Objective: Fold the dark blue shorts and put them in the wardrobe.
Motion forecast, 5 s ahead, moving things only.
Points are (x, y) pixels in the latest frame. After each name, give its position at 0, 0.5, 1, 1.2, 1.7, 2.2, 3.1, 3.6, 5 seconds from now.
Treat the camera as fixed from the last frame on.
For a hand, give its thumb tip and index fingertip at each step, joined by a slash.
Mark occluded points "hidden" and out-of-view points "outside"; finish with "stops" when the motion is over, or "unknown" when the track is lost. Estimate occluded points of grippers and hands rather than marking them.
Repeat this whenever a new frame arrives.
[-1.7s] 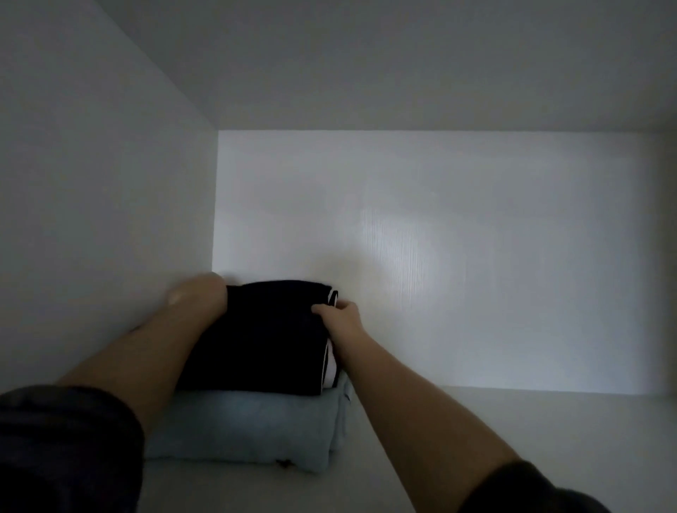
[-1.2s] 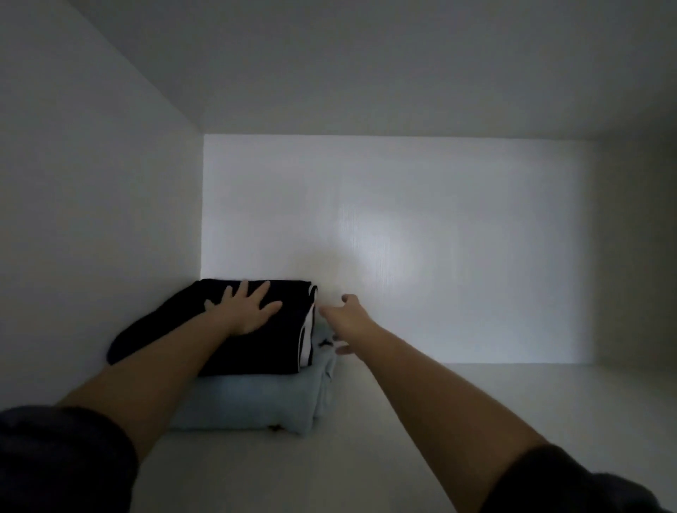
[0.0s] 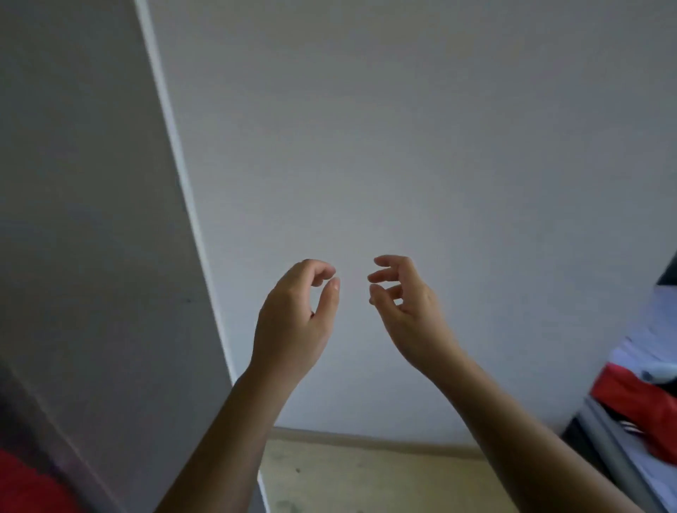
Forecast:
red garment: (640, 407) (640, 407) (640, 407) (640, 407) (640, 407) (636, 390) (628, 385) outside hidden
left hand: (333, 279)/(335, 275) (615, 309)/(615, 310) outside outside outside (641, 412)/(653, 412) (637, 380)/(638, 384) outside outside
right hand: (373, 283)/(372, 260) (656, 324)/(656, 311) outside outside outside outside outside outside outside

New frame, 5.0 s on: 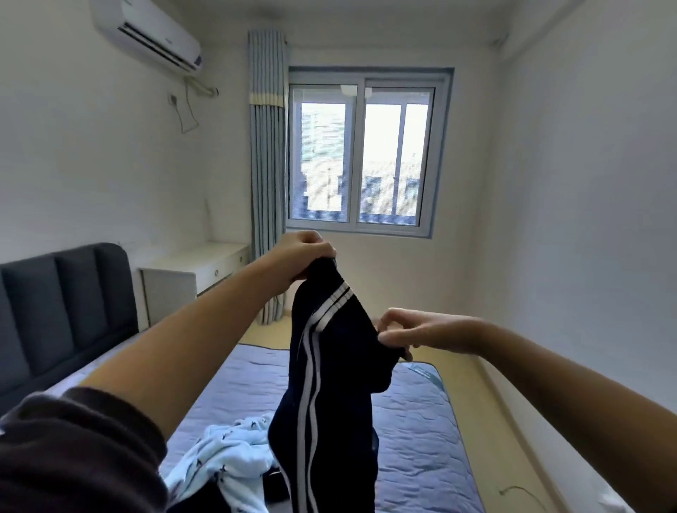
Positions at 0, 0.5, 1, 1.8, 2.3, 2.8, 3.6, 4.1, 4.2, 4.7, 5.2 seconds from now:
navy track pants with white side stripes: (330, 402) (322, 383) (305, 357) (350, 370) (363, 362) (364, 347) (354, 351) (369, 364) (369, 362) (363, 359) (370, 362)
left hand: (335, 252)/(327, 253) (285, 255)/(303, 259) (313, 238)/(333, 237) (255, 235)/(253, 244) (291, 236)/(304, 222) (277, 210)/(286, 216) (291, 223)/(289, 202) (275, 235)/(287, 231) (291, 224)/(301, 224) (393, 217)/(370, 210) (355, 256)/(376, 251)
right hand: (376, 341)/(376, 346) (412, 318)/(395, 310) (347, 290)/(373, 272) (427, 229)/(426, 237) (458, 246)/(430, 230) (474, 229)/(453, 229) (453, 242)/(456, 231) (453, 245)/(448, 238) (447, 244)/(440, 234) (389, 228)/(387, 219) (402, 248)/(409, 237)

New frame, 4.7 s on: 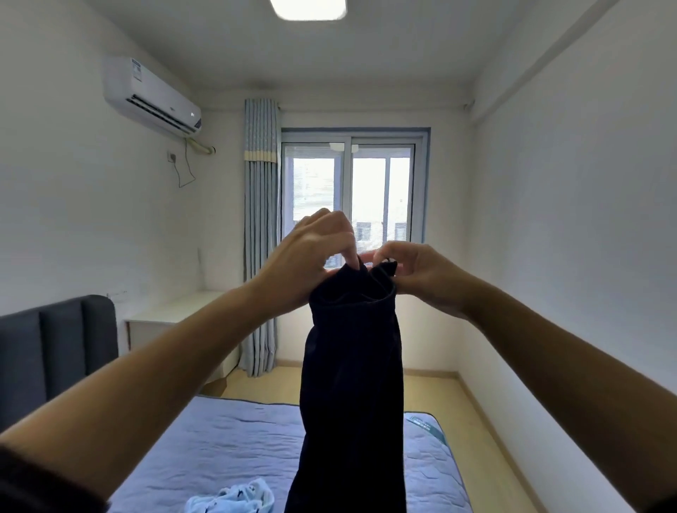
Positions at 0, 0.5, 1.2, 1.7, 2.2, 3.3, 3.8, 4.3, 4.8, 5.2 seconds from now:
navy track pants with white side stripes: (352, 413) (361, 416) (370, 414) (339, 420) (331, 425) (364, 374) (363, 347) (376, 417) outside outside
left hand: (372, 274)/(352, 268) (339, 311)/(358, 305) (325, 322)/(329, 319) (316, 311)/(315, 306) (305, 314)/(305, 307) (335, 275)/(335, 254) (354, 242)/(353, 234) (356, 362)/(359, 353) outside outside
right hand: (369, 283)/(367, 275) (384, 300)/(389, 290) (392, 317)/(378, 307) (380, 332)/(366, 323) (369, 342)/(362, 337) (397, 278)/(388, 250) (401, 245)/(396, 234) (412, 367)/(412, 356) outside outside

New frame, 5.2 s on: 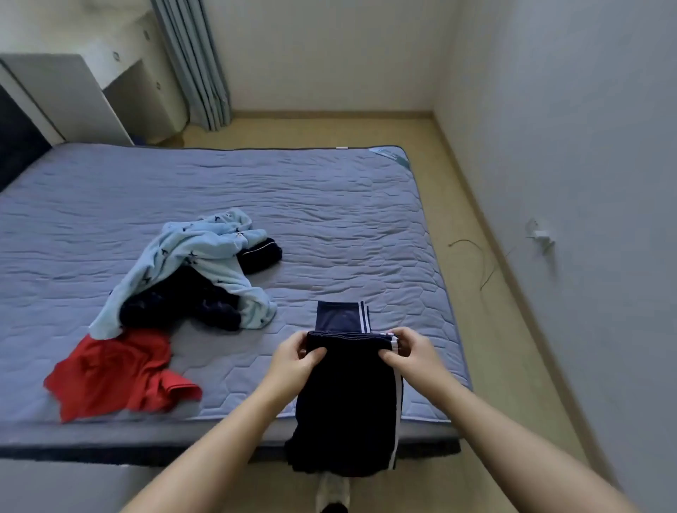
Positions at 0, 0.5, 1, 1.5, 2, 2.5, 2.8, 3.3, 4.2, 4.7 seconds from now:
navy track pants with white side stripes: (345, 397) (345, 364) (344, 375) (347, 403) (346, 350) (344, 347) (347, 355) (355, 385) hidden hidden
left hand: (321, 351)/(326, 343) (326, 334)/(311, 329) (319, 409)/(315, 406) (310, 457)/(306, 449) (299, 334)/(315, 336) (326, 337)/(317, 341) (334, 343)/(329, 350) (325, 378)/(321, 387) unknown
right hand: (384, 355)/(381, 344) (360, 340)/(368, 335) (366, 407)/(368, 408) (385, 458)/(384, 444) (392, 331)/(375, 336) (362, 336)/(368, 338) (365, 343)/(364, 351) (387, 347)/(386, 358) unknown

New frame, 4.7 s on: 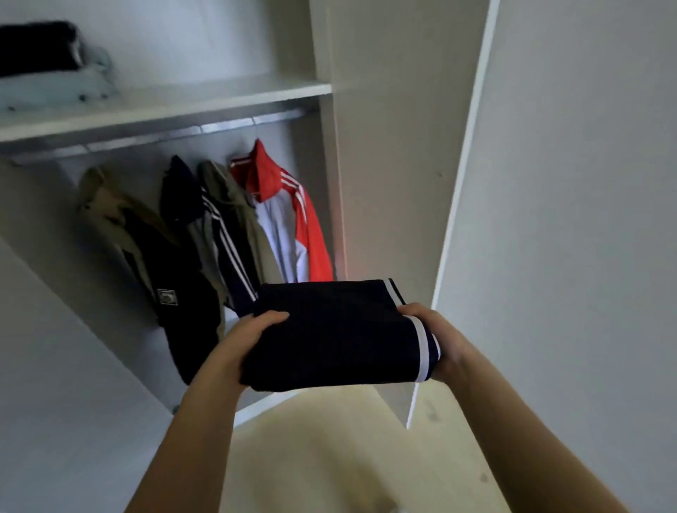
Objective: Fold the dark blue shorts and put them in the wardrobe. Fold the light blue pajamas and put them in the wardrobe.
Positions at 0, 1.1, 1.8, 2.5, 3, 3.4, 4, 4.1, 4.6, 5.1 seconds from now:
navy track pants with white side stripes: (338, 335) (54, 17) (5, 31) (24, 49) (24, 52) (21, 38) hidden hidden hidden hidden
left hand: (290, 314)/(295, 317) outside/(10, 12) outside outside (18, 42)/outside outside (341, 121)/(352, 125) (412, 153)/(423, 156) outside unknown
right hand: (394, 308)/(388, 322) outside (39, 15)/(42, 30) (42, 13)/(66, 6) (60, 41)/(56, 22) (96, 17)/outside (372, 125)/(380, 106) (446, 161)/(455, 141) outside unknown

